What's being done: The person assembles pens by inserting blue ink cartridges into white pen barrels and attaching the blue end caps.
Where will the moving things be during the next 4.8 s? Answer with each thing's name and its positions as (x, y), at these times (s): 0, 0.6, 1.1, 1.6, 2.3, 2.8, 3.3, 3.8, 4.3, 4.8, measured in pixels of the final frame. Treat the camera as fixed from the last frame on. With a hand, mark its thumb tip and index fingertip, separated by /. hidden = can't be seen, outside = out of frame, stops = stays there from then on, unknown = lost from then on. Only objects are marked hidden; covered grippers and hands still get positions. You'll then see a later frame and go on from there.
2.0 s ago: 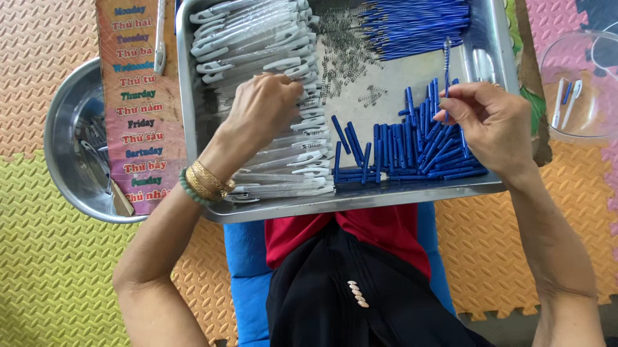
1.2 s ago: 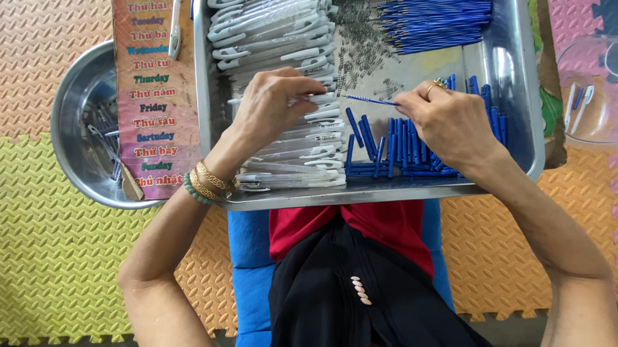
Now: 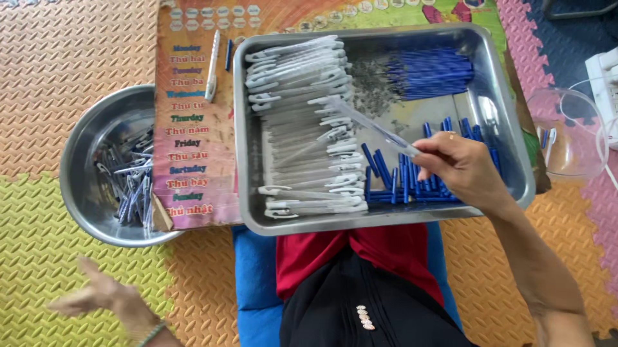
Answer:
steel bowl of pens: (124, 166) (123, 151) (123, 104) (135, 101) stops
white pen barrel: (375, 127) (383, 133) (405, 121) (371, 120) (414, 85) (401, 90) (400, 101) (403, 103) (406, 102) (412, 96)
blue end cap tube: hidden hidden hidden hidden hidden (426, 127) (487, 71) (485, 66) (479, 71) (481, 65)
left hand: (74, 252)/(43, 309) (145, 224)/(144, 230) (108, 148)/(95, 139) (338, 140)/(344, 93) (406, 96)/(418, 73) (406, 95)/(420, 82) (412, 104)/(427, 80) (418, 112)/(431, 86) (419, 109)/(437, 83) (422, 96)/(438, 82)
right hand: (417, 159)/(412, 151) (422, 162)/(417, 154) (436, 150)/(432, 138) (414, 123)/(408, 103) (472, 101)/(487, 38) (433, 135)/(427, 116) (478, 70)/(493, 50) (475, 67)/(498, 48) (470, 72)/(497, 53) (479, 62)/(475, 48)

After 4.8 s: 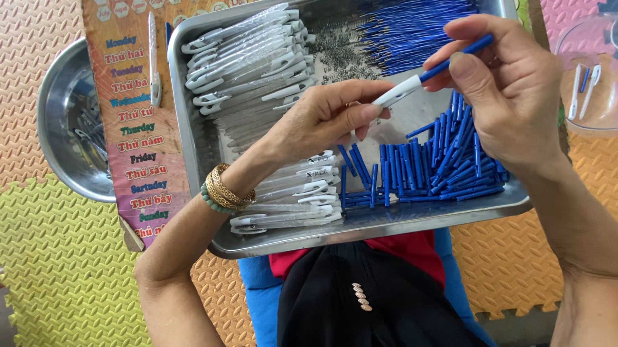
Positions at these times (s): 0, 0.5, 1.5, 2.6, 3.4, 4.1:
white pen barrel: (365, 108) (365, 106) (365, 109) (375, 120) (366, 114) (367, 116)
blue end cap tube: (456, 59) (453, 67) (439, 84) hidden (434, 93) (437, 92)
left hand: (376, 111)/(401, 83) (378, 107)/(403, 82) (387, 120)/(402, 94) (392, 129)/(408, 102) (387, 126)/(403, 97) (387, 125)/(403, 97)
right hand: (452, 56)/(448, 31) (443, 68)/(443, 43) (441, 82)/(451, 76) (446, 90)/(439, 107) (440, 96)/(438, 87) (446, 115)/(448, 73)

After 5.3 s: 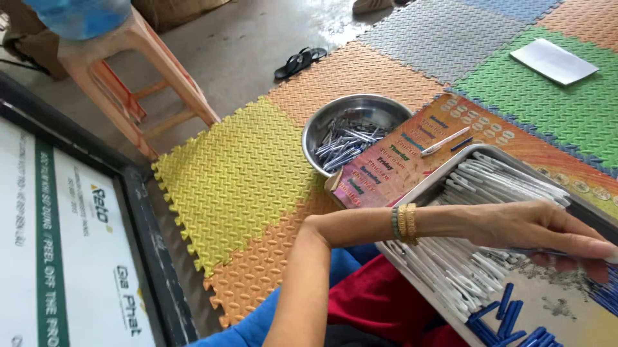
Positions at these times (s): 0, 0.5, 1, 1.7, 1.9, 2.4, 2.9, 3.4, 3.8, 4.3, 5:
white pen barrel: (560, 254) (584, 243) (579, 251) (608, 273) (604, 277) (580, 267) (583, 266) (551, 263) (546, 277) (541, 276) (531, 263)
left hand: (590, 247)/(601, 282) (609, 242)/(610, 263) (604, 251)/(603, 276) outside outside (611, 262)/outside (613, 264)/outside (583, 266)/(613, 271) (577, 276)/(598, 300) (563, 295)/(582, 299) (551, 282)/(584, 276)

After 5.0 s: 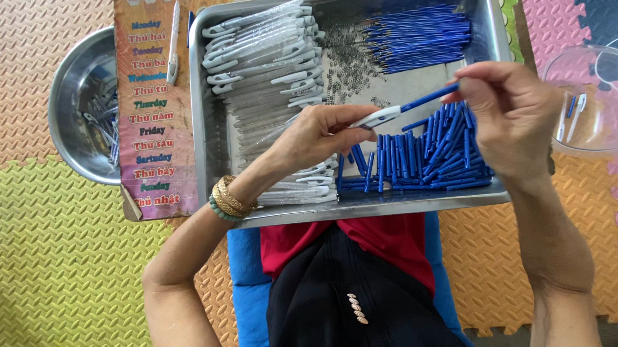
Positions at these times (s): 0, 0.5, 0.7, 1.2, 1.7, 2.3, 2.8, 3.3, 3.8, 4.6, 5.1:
white pen barrel: (348, 129) (347, 132) (347, 134) (354, 139) (358, 136) (307, 95) (89, 119) hidden hidden hidden hidden
blue end cap tube: (432, 96) (429, 104) (430, 104) (426, 115) (421, 114) (343, 72) (74, 80) hidden hidden hidden hidden
thin blue ink cartridge: hidden hidden hidden hidden hidden hidden hidden (418, 74) (430, 71) (428, 83) (427, 88)
left hand: (368, 135)/(385, 110) (367, 138)/(387, 110) (369, 140)/(390, 110) (376, 145)/(402, 113) (380, 143)/(402, 113) (322, 102)/(335, 109) (94, 104)/(95, 93) (202, 53)/(215, 51) (381, 70)/(370, 79) (394, 75)/(396, 71) (395, 80)/(399, 76)
right hand: (460, 77)/(459, 73) (460, 85)/(461, 84) (460, 84)/(461, 86) (443, 103)/(448, 101) (433, 105)/(445, 102) (482, 75)/(485, 53) (427, 87)/(427, 69) (438, 74)/(433, 69) (444, 75)/(446, 70) (448, 82)/(451, 80) (443, 89)/(446, 85)

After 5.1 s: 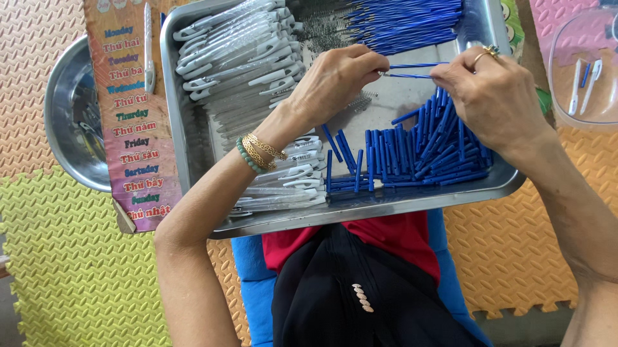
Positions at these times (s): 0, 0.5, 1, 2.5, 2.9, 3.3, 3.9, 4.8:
thin blue ink cartridge: (417, 76) (415, 81) (413, 83) (355, 111) (353, 106) hidden hidden hidden
white pen barrel: hidden hidden hidden (282, 124) (289, 117) (346, 98) (301, 91) (308, 105)
blue end cap tube: hidden hidden hidden hidden hidden hidden (335, 145) (401, 93)
left hand: (381, 71)/(385, 66) (378, 79)/(384, 72) (375, 80)/(380, 72) (302, 128)/(308, 109) (308, 117)/(312, 102) (329, 107)/(336, 86) (303, 83)/(313, 39) (335, 106)/(348, 67)
right hand: (436, 75)/(438, 71) (432, 80)/(434, 77) (433, 84)/(433, 78) (379, 112)/(377, 104) (395, 89)/(379, 95) (358, 96)/(350, 87) (347, 160)/(338, 135) (398, 119)/(399, 81)

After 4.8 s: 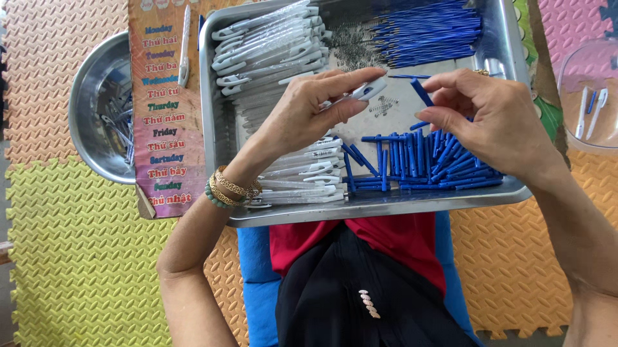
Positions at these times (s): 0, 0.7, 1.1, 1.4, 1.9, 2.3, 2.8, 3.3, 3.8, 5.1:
white pen barrel: (338, 101) (358, 106) (356, 92) (357, 90) (362, 99) (365, 113) (372, 111) (375, 114) (370, 96) (362, 101)
blue end cap tube: (425, 96) (446, 58) (430, 37) (437, 38) (448, 47) (454, 56) (453, 63) (454, 60) (488, 36) (448, 56)
left hand: (363, 104)/(378, 69) (380, 111)/(398, 82) (371, 92)/(392, 55) (376, 90)/(399, 56) (381, 99)/(408, 56) (381, 108)/(410, 69) (389, 107)/(419, 72) (390, 104)/(420, 72) (382, 104)/(406, 72) (377, 109)/(398, 76)
right hand: (420, 120)/(423, 86) (416, 70)/(456, 39) (409, 55)/(425, 10) (413, 63)/(420, 22) (440, 45)/(439, 16) (447, 45)/(464, 31) (441, 55)/(455, 55) (444, 47)/(447, 47) (498, 12)/(505, 13) (445, 44)/(456, 39)

